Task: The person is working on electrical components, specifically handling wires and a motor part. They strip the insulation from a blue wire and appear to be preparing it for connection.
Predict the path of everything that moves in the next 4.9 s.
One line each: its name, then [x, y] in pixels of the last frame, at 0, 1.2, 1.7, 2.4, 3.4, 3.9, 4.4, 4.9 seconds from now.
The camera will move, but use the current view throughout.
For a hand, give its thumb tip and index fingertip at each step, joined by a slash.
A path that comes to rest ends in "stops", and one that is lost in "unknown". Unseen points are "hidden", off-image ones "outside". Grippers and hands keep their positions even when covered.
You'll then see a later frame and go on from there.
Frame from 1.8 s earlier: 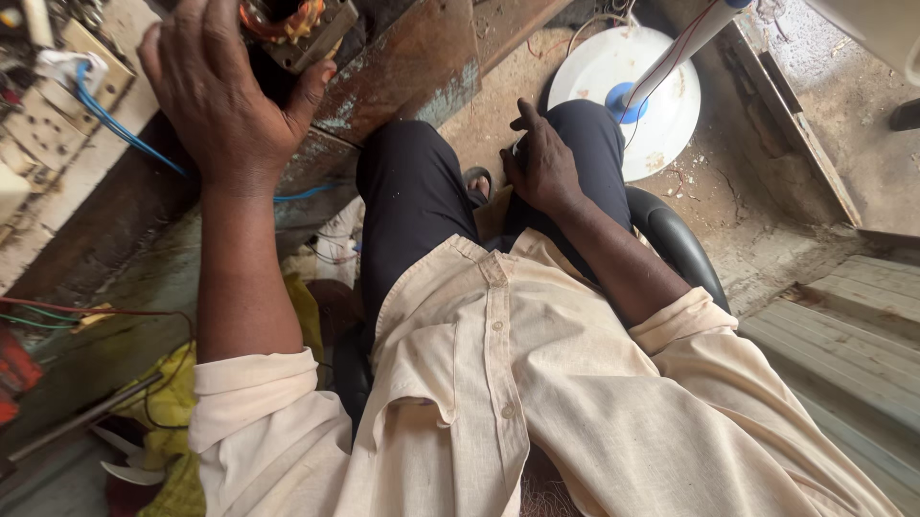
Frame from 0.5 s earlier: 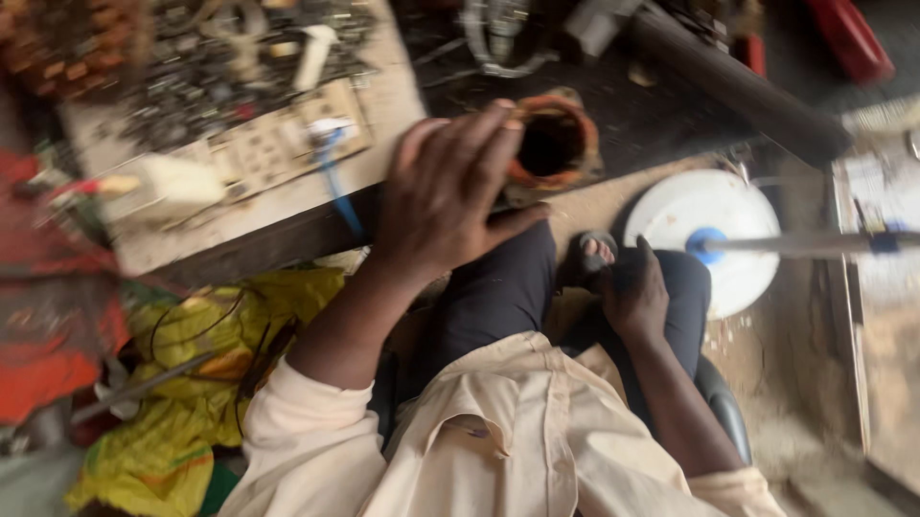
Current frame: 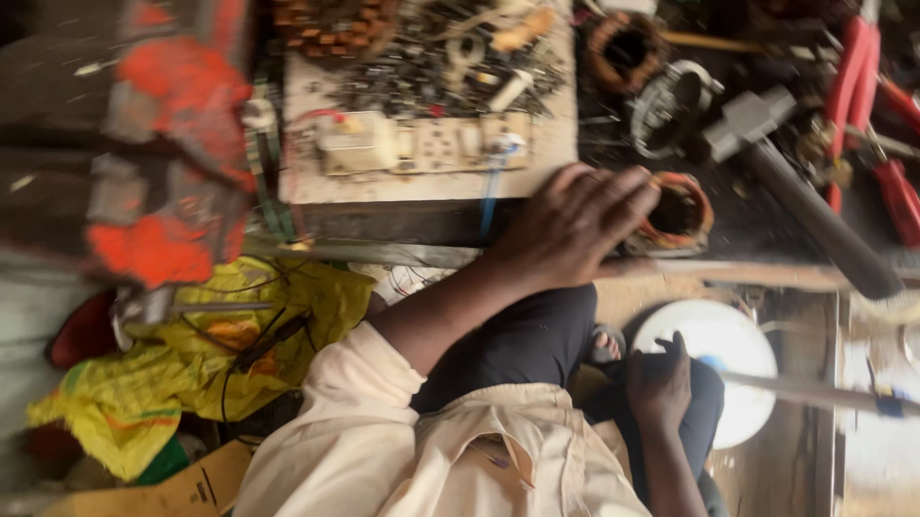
small metal blade: hidden hidden hidden [861, 271] [746, 283] [757, 277] [681, 387] [648, 387]
left hand: [648, 271]/[647, 182] [672, 275]/[685, 187] [673, 271]/[683, 185] [680, 263]/[689, 176] [660, 254]/[684, 187] [649, 304]/[655, 257] [647, 316]/[645, 303] [655, 312]/[659, 318]
right hand: [634, 355]/[677, 332] [644, 365]/[681, 339] [664, 366]/[703, 342] [843, 239]/[889, 214] [712, 265]/[736, 232] [771, 288]/[782, 281] [694, 398]/[702, 383] [657, 408]/[664, 394]

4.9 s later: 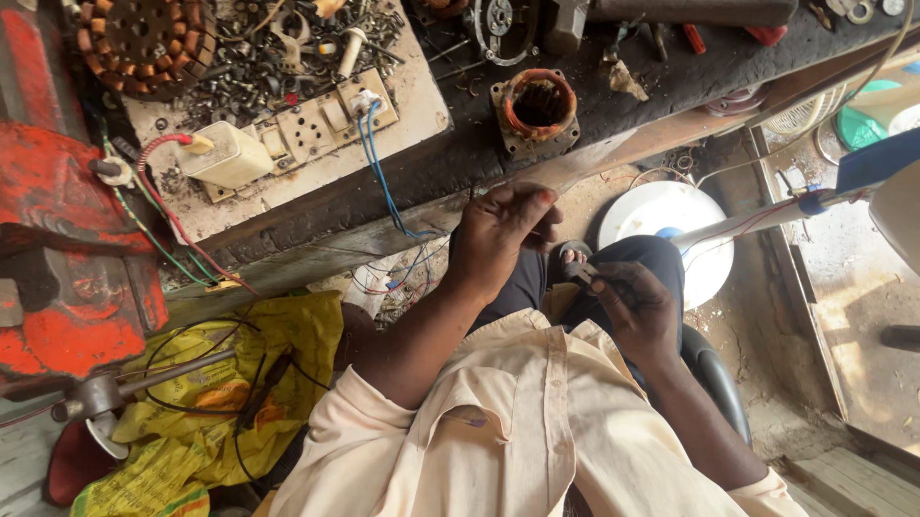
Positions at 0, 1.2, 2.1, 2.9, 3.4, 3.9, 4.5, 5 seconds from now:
small metal blade: [584, 274] [564, 253] hidden [508, 194] [503, 218] [491, 242] [507, 211] [520, 185]
left hand: [542, 199]/[552, 204] [503, 229]/[504, 214] [498, 234]/[494, 226] [498, 237]/[493, 228] [494, 250]/[491, 242] [478, 275]/[475, 271] [449, 270]/[450, 225] [467, 243]/[482, 183]
right hand: [597, 289]/[599, 275] [575, 264]/[580, 247] [528, 220]/[519, 210] [522, 203]/[522, 192] [517, 229]/[513, 217] [503, 253]/[500, 243] [543, 259]/[543, 252] [535, 190]/[535, 183]

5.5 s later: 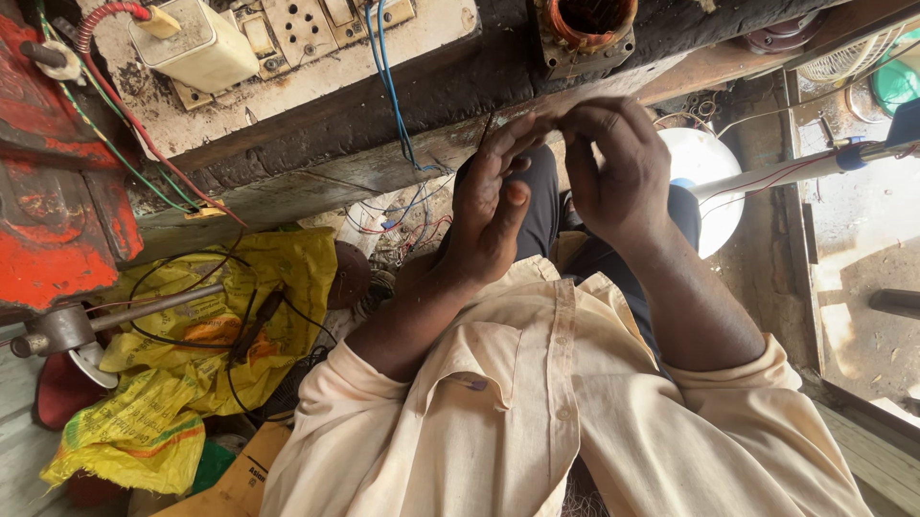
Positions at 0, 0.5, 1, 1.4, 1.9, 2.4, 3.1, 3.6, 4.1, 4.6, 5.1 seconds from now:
small metal blade: [558, 125] [598, 134] [557, 106] [564, 164] [599, 165] [581, 102] [561, 119] [617, 143] hidden hidden hidden
left hand: [521, 189]/[525, 121] [501, 172]/[510, 112] [503, 159]/[533, 106] [490, 188]/[513, 131] [505, 149]/[534, 107] [516, 128]/[560, 110] [520, 149]/[547, 118] [490, 164]/[523, 133] [493, 127]/[570, 112] [483, 137]/[550, 123] [561, 182]/[582, 167]
right hand: [574, 131]/[567, 124] [612, 136]/[621, 127] [582, 112]/[569, 104] [584, 164]/[583, 156] [624, 169]/[623, 163] [589, 109]/[600, 96] [577, 119]/[572, 117] [630, 141]/[632, 135] [602, 123]/[573, 100] [591, 130]/[564, 120] [671, 219]/[667, 212]

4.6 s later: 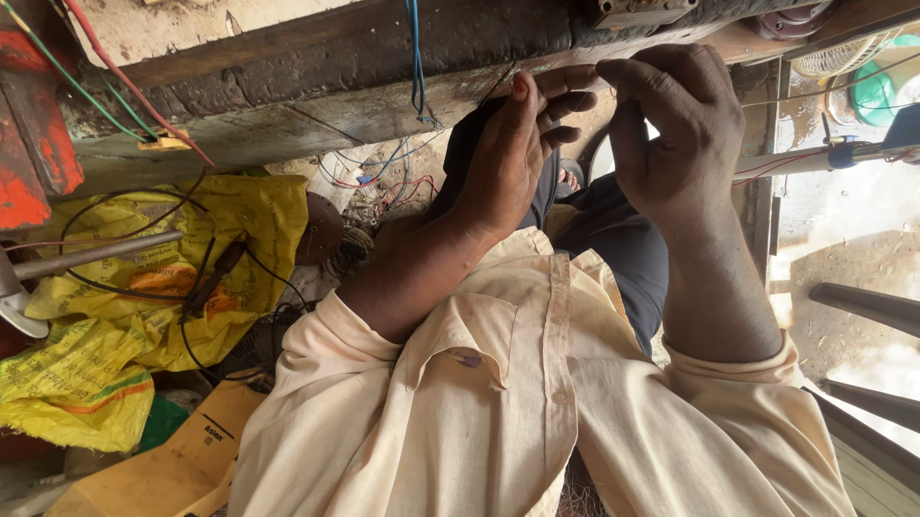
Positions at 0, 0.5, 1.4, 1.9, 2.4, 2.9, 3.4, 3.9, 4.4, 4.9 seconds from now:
small metal blade: hidden hidden [710, 192] [702, 184] [678, 97] [640, 87] [634, 89] [615, 106] [637, 170] hidden
left hand: [512, 84]/[583, 78] [584, 148]/[605, 135] [671, 74]/[684, 50] [638, 115]/[651, 104] [615, 129]/[623, 112] [615, 129]/[619, 116] [614, 133]/[612, 121] [600, 152]/[599, 140] [587, 182]/[582, 139] [648, 168]/[611, 69]
right hand: [637, 90]/[612, 73] [696, 200]/[696, 192] [714, 196]/[722, 191] [715, 186]/[717, 182] [696, 105]/[697, 98] [667, 90]/[659, 88] [660, 94]/[647, 93] [640, 113]/[629, 111] [657, 163]/[657, 166] [706, 63]/[723, 57]

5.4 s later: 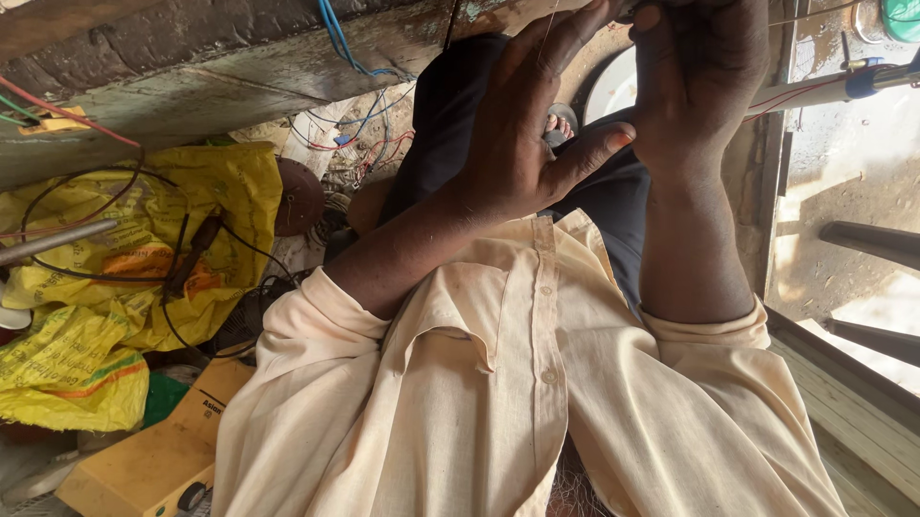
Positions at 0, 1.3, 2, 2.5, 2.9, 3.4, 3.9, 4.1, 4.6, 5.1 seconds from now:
small metal blade: hidden hidden hidden [669, 142] [679, 112] [695, 112] hidden hidden hidden hidden
left hand: [628, 136]/[588, 7] [591, 112]/[562, 11] [565, 145]/[570, 91] [623, 53]/[645, 42] [595, 46]/[653, 47] [608, 56]/[621, 63] [568, 47]/[561, 41] [618, 66]/[577, 42] [617, 20]/[630, 31] outside/[676, 4]
right hand: [646, 6]/outside outside [650, 112]/[673, 104] [696, 140]/[710, 139] [701, 109]/[714, 105] [720, 106]/[724, 102] [678, 30]/outside [748, 21]/outside [755, 50]/[765, 50] [729, 62]/[736, 50]

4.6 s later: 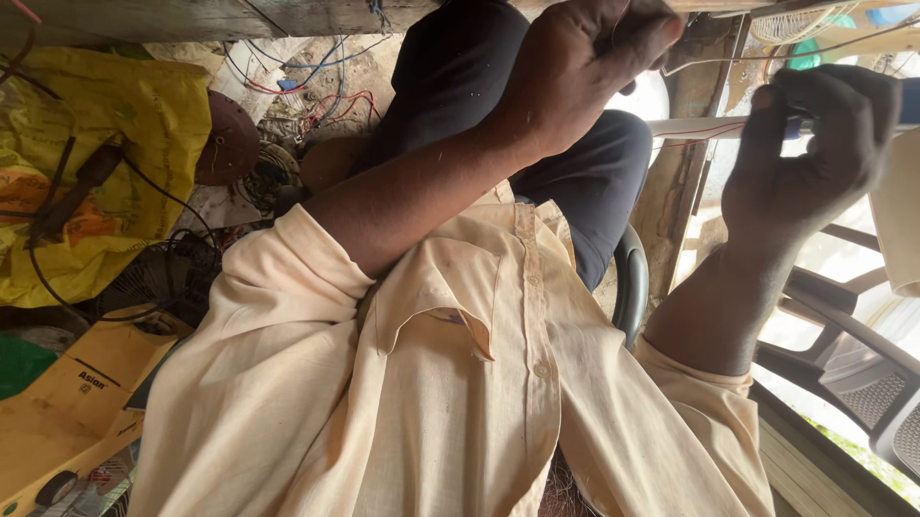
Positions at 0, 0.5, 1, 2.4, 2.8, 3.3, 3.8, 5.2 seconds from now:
blue twin wire: [381, 16] [381, 16] [381, 16] [381, 16] [381, 16] [381, 16] [381, 16] [504, 121]
small metal blade: hidden hidden [711, 14] [648, 50] [637, 19] hidden hidden hidden
left hand: [672, 30]/[672, 44] [725, 9]/[723, 29] [638, 17]/[623, 22] [637, 39]/[634, 22] [630, 42]/[617, 41] [501, 119]/[482, 119] [376, 111]/[360, 97] [545, 134]/[569, 145]
right hand: [770, 88]/[780, 89] [748, 94]/[758, 84] [734, 57]/[728, 35] [691, 30]/[677, 7] [664, 38]/[659, 16] [637, 33]/[635, 13] [621, 113]/[625, 101] [754, 106]/[673, 51]

